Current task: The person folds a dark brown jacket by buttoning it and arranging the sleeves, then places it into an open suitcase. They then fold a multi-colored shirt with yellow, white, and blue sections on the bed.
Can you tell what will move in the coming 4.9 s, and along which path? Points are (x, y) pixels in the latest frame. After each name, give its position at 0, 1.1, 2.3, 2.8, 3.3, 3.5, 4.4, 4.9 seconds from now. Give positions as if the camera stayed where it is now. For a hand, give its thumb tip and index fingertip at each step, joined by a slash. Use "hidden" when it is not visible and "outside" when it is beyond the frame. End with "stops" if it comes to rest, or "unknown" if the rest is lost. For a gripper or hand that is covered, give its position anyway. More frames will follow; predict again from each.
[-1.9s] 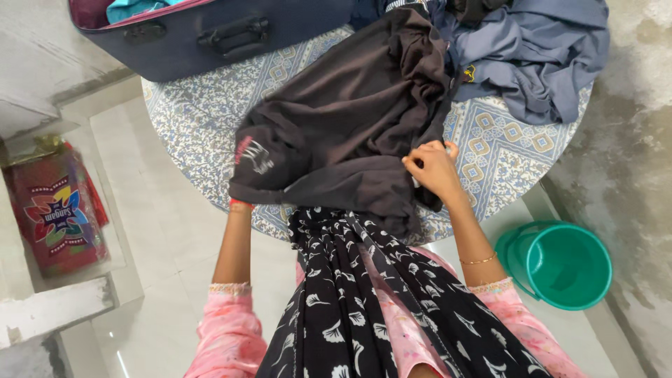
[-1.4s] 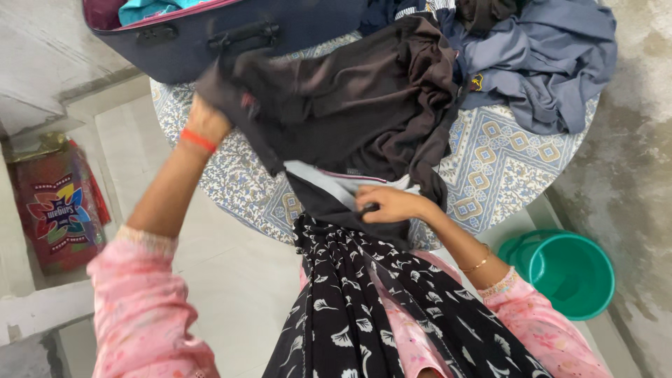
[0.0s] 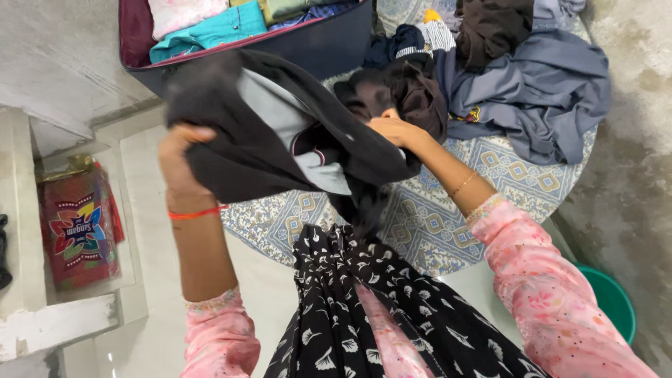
dark brown buttoned jacket: (310, 131) (365, 185) (345, 173) (349, 176) (353, 183) (352, 184) (349, 186) (364, 170)
left hand: (199, 134)/(207, 113) (179, 88)/(197, 102) (317, 159)/(317, 159) (325, 150)/(324, 150) (325, 155)/(327, 150) (323, 153)/(328, 153) (316, 140)/(316, 142) (355, 175)/(350, 159)
right hand: (369, 139)/(363, 131) (419, 136)/(429, 130) (334, 120)/(336, 121) (331, 146)/(332, 141) (332, 155)/(335, 149) (332, 158)/(335, 152) (348, 166)/(351, 156) (381, 140)/(383, 135)

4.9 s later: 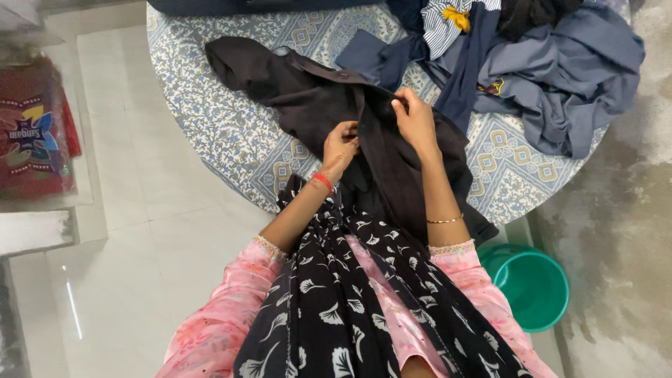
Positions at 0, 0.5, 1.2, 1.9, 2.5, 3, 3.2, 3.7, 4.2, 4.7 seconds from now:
dark brown buttoned jacket: (368, 131) (371, 135) (378, 120) (375, 131) (370, 138) (365, 137) (357, 132) (352, 139) (352, 141) (353, 133)
left hand: (356, 135)/(354, 117) (377, 125)/(367, 129) (385, 124)/(382, 134) (379, 120)/(384, 127) (367, 129)/(378, 130) (349, 123)/(363, 131) (339, 120)/(337, 115) (334, 117)/(333, 117) (342, 116)/(338, 114) (330, 132)/(329, 125)
right hand: (394, 100)/(397, 95) (384, 120)/(388, 103) (402, 100)/(400, 98) (397, 111)/(392, 117) (379, 128)/(382, 123) (374, 133)/(374, 126) (375, 125)/(377, 124) (345, 109)/(344, 105) (347, 110)/(345, 104) (381, 80)/(379, 71)

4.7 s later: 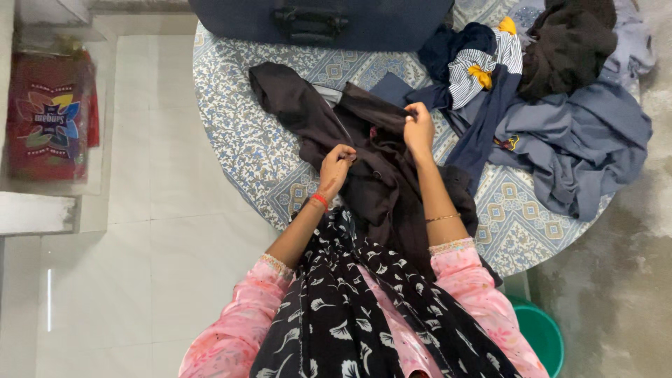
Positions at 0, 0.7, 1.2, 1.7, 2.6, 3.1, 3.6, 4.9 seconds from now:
dark brown buttoned jacket: (373, 163) (363, 163) (366, 161) (367, 169) (366, 175) (366, 173) (380, 176) (389, 187)
left hand: (351, 158)/(352, 151) (345, 157)/(338, 151) (345, 126)/(337, 124) (347, 128)/(342, 123) (336, 128)/(335, 125) (335, 129)/(333, 126) (341, 144)/(331, 133) (377, 160)/(376, 158)
right hand: (406, 117)/(405, 109) (341, 109)/(346, 95) (353, 105)/(355, 98) (350, 122)/(349, 116) (342, 135)/(344, 130) (345, 129)/(345, 121) (397, 137)/(399, 130) (398, 155)/(397, 148)

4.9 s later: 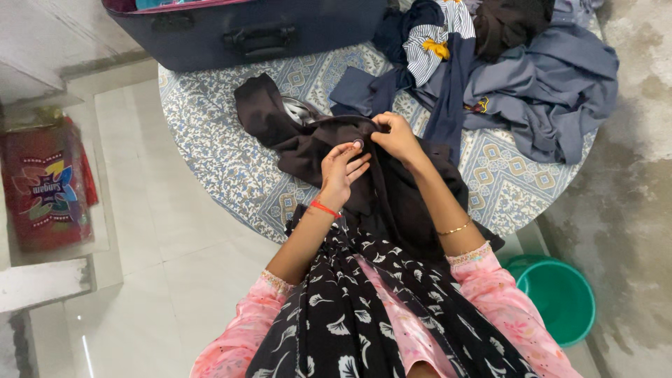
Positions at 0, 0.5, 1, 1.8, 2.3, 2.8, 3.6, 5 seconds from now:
dark brown buttoned jacket: (373, 170) (373, 175) (375, 176) (368, 178) (358, 171) (343, 159) (303, 143) (316, 145)
left hand: (354, 147)/(353, 145) (355, 147)/(354, 147) (355, 152)/(355, 146) (349, 150)/(347, 156) (294, 166)/(283, 160) (281, 160)/(278, 149) (243, 152)/(238, 146) (334, 183)/(328, 177)
right hand: (373, 138)/(371, 131) (369, 143)/(368, 136) (363, 149)/(367, 146) (360, 148)/(363, 151) (356, 116)/(358, 110) (341, 101)/(337, 91) (302, 98)/(296, 85) (404, 130)/(407, 122)

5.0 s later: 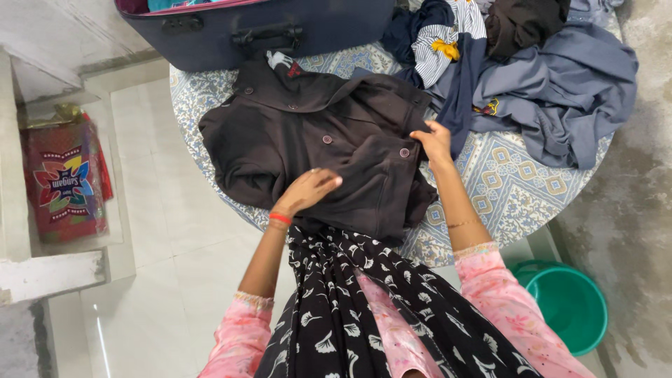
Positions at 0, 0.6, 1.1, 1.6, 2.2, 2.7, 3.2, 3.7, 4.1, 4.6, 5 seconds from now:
dark brown buttoned jacket: (323, 147) (329, 144) (326, 143) (327, 143) (327, 142) (332, 147) (336, 151) (337, 152) (334, 149) stops
left hand: (340, 188)/(335, 181) (331, 149)/(322, 142) (328, 144)/(328, 143) (338, 146)/(338, 142) (336, 140)/(337, 147) (339, 143)/(335, 140) (373, 175)/(374, 167) (394, 196)/(396, 186) (419, 201)/(418, 191) (390, 177)/(383, 172) (388, 170)/(383, 171)
right hand: (414, 133)/(417, 124) (465, 154)/(460, 147) (344, 125)/(343, 125) (350, 132)/(347, 138) (342, 148)/(347, 144) (355, 155)/(358, 142) (404, 147)/(407, 144) (407, 134)/(414, 135) (405, 138)/(411, 139) (402, 165)/(401, 158) (400, 166)/(396, 158)

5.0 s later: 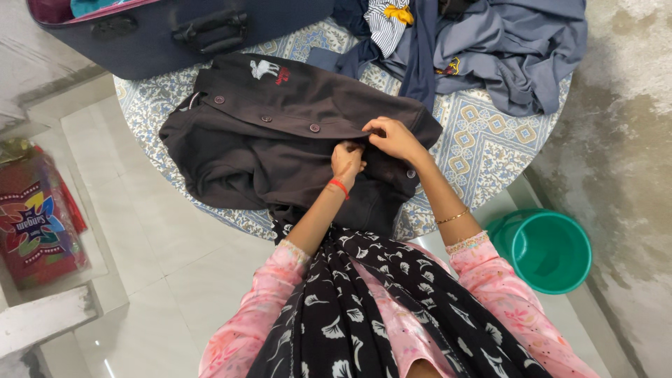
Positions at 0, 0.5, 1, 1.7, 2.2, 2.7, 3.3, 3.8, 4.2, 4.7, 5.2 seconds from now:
dark brown buttoned jacket: (300, 139) (299, 137) (301, 139) (301, 142) (310, 141) (314, 143) (310, 140) stops
left hand: (361, 145)/(357, 147) (356, 153)/(355, 148) (348, 149)/(353, 148) (355, 149)/(351, 148) (394, 178)/(396, 174) (424, 177)/(419, 175) (409, 174)/(413, 174) (408, 168)/(403, 175) (412, 173)/(404, 174) (413, 184)/(403, 183) (294, 117)/(296, 114)
right hand: (371, 139)/(366, 131) (367, 139)/(365, 140) (364, 148)/(369, 143) (372, 152)/(369, 140) (426, 173)/(422, 163) (438, 174)/(436, 166) (421, 175)/(426, 171) (421, 167)/(419, 168) (419, 166)/(420, 168) (420, 166)/(425, 172) (394, 131)/(407, 102)

